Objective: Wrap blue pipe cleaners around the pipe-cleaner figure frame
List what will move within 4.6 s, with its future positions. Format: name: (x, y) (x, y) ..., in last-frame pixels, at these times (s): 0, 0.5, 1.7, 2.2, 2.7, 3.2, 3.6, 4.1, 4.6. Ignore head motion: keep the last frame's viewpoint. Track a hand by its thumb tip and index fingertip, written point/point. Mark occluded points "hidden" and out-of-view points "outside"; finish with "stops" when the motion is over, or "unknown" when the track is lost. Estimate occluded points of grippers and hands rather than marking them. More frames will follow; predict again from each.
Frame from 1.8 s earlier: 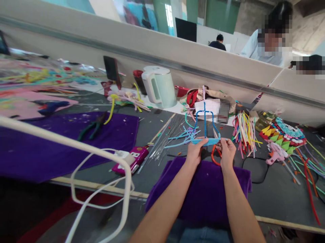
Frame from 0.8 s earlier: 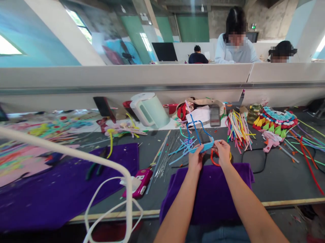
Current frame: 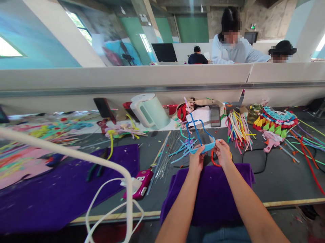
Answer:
blue pipe-cleaner figure frame: (199, 136) (202, 135) (200, 137) (200, 136) (206, 136) (200, 136) (202, 136) (209, 136) (205, 136)
light blue pipe cleaner ends: (180, 156) (177, 160) (180, 154) (176, 159) (176, 168) (179, 155) (177, 159) (178, 162) (176, 158)

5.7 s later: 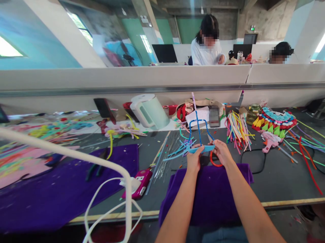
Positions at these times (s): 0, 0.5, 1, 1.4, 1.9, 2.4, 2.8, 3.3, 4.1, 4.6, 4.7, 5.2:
blue pipe-cleaner figure frame: (200, 136) (204, 137) (201, 137) (201, 137) (207, 137) (203, 137) (202, 137) (200, 137) (206, 134) stops
light blue pipe cleaner ends: (176, 155) (173, 161) (178, 153) (175, 158) (177, 161) (177, 153) (179, 151) stops
left hand: (204, 147)/(201, 146) (205, 147)/(202, 146) (205, 148)/(202, 147) (205, 148)/(202, 146) (208, 149)/(206, 147) (205, 148)/(202, 146) (204, 148)/(202, 147) (204, 147)/(201, 146) (196, 144)/(197, 144) stops
right hand: (214, 141)/(213, 144) (216, 142)/(215, 143) (216, 143)/(215, 146) (217, 140)/(217, 143) (217, 142)/(217, 143) (216, 144)/(216, 144) (215, 144)/(215, 145) (216, 142)/(215, 144) (217, 142)/(217, 143) (218, 141)/(218, 142) stops

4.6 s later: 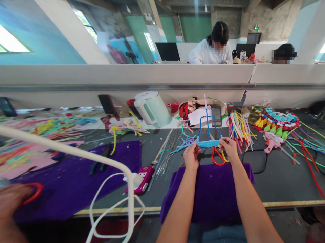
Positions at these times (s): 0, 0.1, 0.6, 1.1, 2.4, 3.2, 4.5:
blue pipe-cleaner figure frame: (208, 133) (208, 133) (209, 132) (204, 132) (205, 133) (214, 134) (200, 129)
left hand: (197, 143)/(196, 144) (196, 143)/(196, 144) (198, 143)/(197, 143) (196, 143)/(195, 143) (197, 143)/(196, 144) (209, 146)/(209, 145) (199, 142)/(197, 141)
right hand: (220, 140)/(220, 141) (220, 140)/(220, 141) (221, 140)/(221, 140) (219, 140)/(219, 139) (218, 140)/(219, 141) (212, 140)/(212, 141) (215, 148)/(215, 147)

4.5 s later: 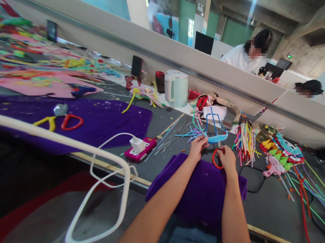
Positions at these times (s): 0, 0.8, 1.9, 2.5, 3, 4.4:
blue pipe-cleaner figure frame: (214, 127) (209, 124) (199, 122) (203, 124) (204, 126) (209, 131)
red and yellow scissors: (218, 154) (226, 147) (208, 156) (208, 155) (207, 156) (218, 152)
light blue pipe cleaner ends: (185, 136) (185, 135) (177, 132) (179, 133) (181, 134) (174, 148)
left hand: (208, 138)/(206, 137) (203, 136)/(200, 135) (189, 129)/(194, 131) (192, 130)/(194, 127) (194, 131)/(195, 128) (199, 132)/(197, 130)
right hand: (220, 151)/(219, 150) (226, 147)/(227, 145) (207, 155)/(204, 156) (205, 154)/(204, 157) (203, 154)/(204, 159) (215, 150)/(212, 149)

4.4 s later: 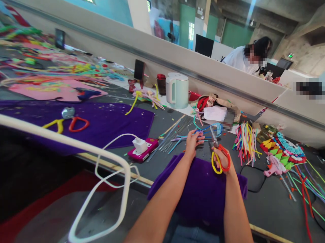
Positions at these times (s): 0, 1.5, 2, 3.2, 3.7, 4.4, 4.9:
blue pipe-cleaner figure frame: (209, 131) (208, 149) (219, 141) (223, 140) stops
red and yellow scissors: (218, 151) (223, 157) stops
bunch of thin silver wires: (170, 139) (170, 139) (170, 139) (179, 134) (174, 132) (175, 130) (178, 128)
light blue pipe cleaner ends: (175, 145) (175, 145) (175, 145) (186, 139) hidden hidden hidden
left hand: (200, 132)/(198, 131) (200, 131)/(201, 131) (210, 140)/(211, 141) (177, 145)/(176, 147) (187, 139)/(190, 136) (192, 137)/(191, 132) (181, 135)/(176, 133)
right hand: (216, 149)/(212, 149) (223, 146)/(218, 150) (231, 146)/(228, 146) (235, 146)/(230, 146) stops

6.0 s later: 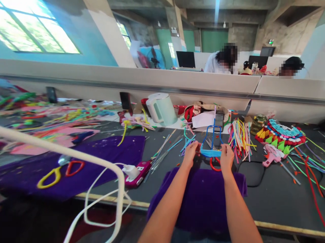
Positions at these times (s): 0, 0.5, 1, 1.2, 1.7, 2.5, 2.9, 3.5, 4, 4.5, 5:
blue pipe-cleaner figure frame: (212, 142) (210, 140) (210, 139) (206, 139) stops
left hand: (199, 142)/(201, 145) (200, 145)/(202, 147) (203, 149)/(203, 145) (205, 150)/(205, 148) (205, 151)/(204, 150) (206, 152)/(205, 151) (206, 152)/(205, 151) (206, 152)/(205, 152) (205, 151)/(205, 150) (202, 147)/(205, 148) (207, 154)/(206, 148)
right hand: (224, 145)/(221, 146) (220, 147)/(220, 148) (220, 147)/(221, 148) (217, 148)/(218, 148) (212, 150)/(212, 150) (208, 152)/(210, 152) (209, 151)/(210, 152) (208, 152)/(210, 152) (214, 148)/(213, 150) (218, 147)/(217, 150) (215, 148)/(216, 150)

